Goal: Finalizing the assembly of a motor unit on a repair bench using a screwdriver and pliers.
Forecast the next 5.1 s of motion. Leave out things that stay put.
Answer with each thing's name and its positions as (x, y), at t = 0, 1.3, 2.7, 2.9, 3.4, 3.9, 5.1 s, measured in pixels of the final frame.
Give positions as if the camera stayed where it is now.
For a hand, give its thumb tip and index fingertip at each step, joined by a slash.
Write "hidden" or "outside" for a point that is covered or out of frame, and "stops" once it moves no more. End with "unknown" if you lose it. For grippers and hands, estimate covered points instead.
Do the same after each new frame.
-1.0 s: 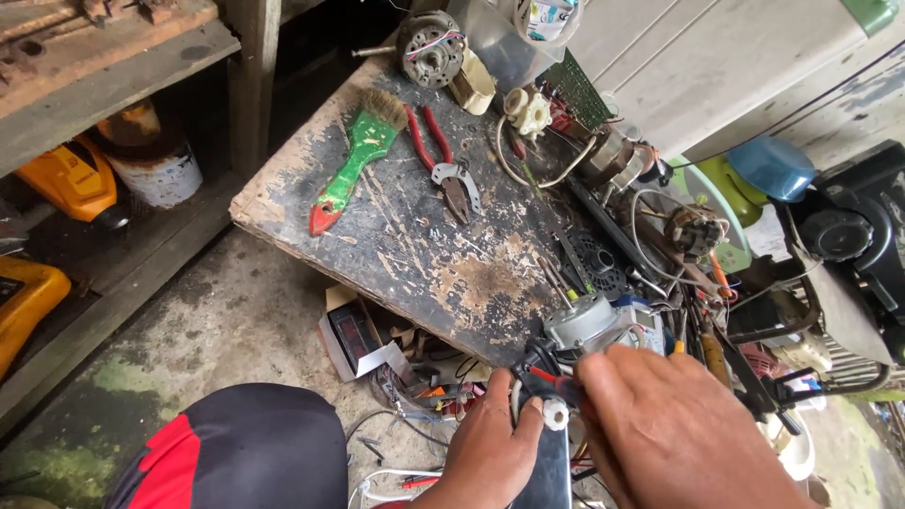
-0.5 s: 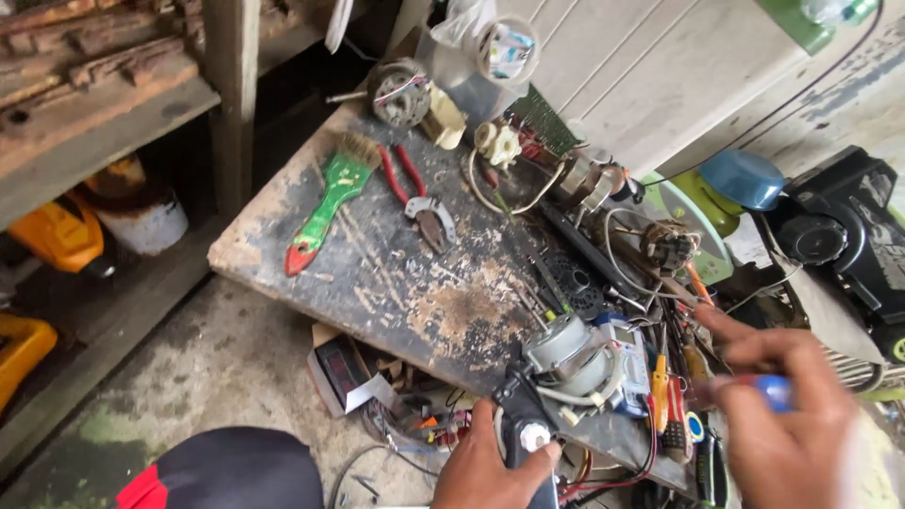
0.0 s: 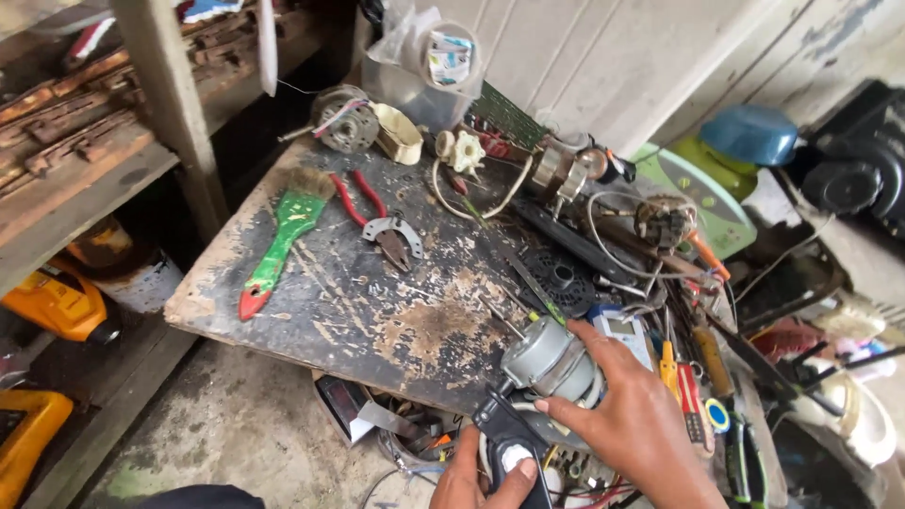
red and blue screwdriver: hidden hidden (559, 449) (557, 454) (563, 437) (538, 445) (500, 308)
silver electric motor: (550, 361) (545, 374) (523, 378) stops
black fan housing with white knob: (512, 448) (501, 456) (500, 461) (501, 460) (500, 461) (500, 462) (509, 449)
left hand: (532, 443)/(471, 428) (526, 460)/(459, 433) (522, 471)/(489, 452) (524, 465)/(488, 451) (523, 464)/(488, 454) (522, 473)/(487, 459) (531, 471)/(485, 433)
right hand: (541, 404)/(571, 319) (538, 416)/(564, 332) (535, 476)/(547, 453) (532, 482)/(537, 459) (537, 454)/(547, 437) (507, 487)/(501, 495) (461, 333)/(484, 324)

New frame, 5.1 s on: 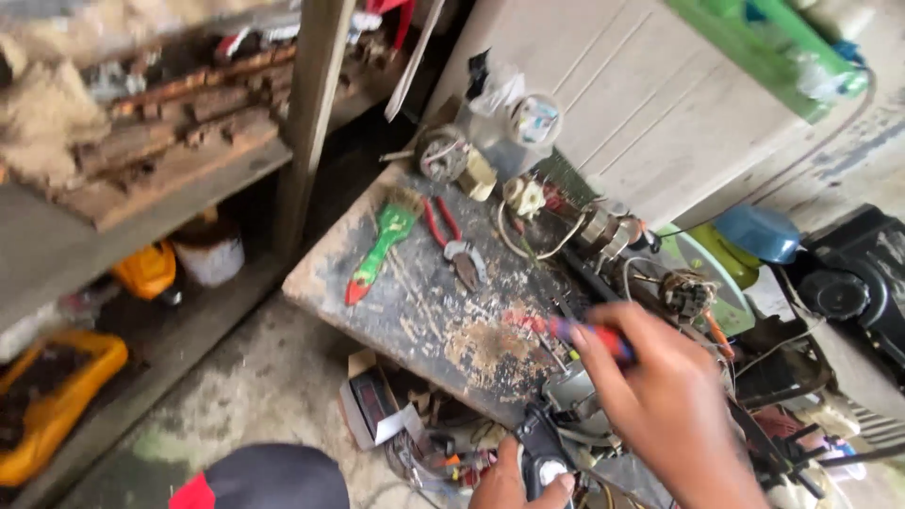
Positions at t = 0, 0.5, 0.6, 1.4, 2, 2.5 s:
red and blue screwdriver: (570, 332) (512, 284) (516, 298) stops
silver electric motor: (577, 396) (577, 396) (577, 396) (644, 417) outside outside
black fan housing with white knob: (546, 461) (533, 456) (532, 457) (552, 476) outside outside
left hand: (567, 481)/(521, 445) (552, 457)/(495, 437) (552, 460)/(490, 436) (591, 485)/(532, 450) outside/(595, 508) outside/(640, 476)
right hand: (570, 340)/(585, 337) (530, 287)/(540, 281) (542, 305)/(555, 292) (618, 416)/(630, 363) outside/(786, 461) outside

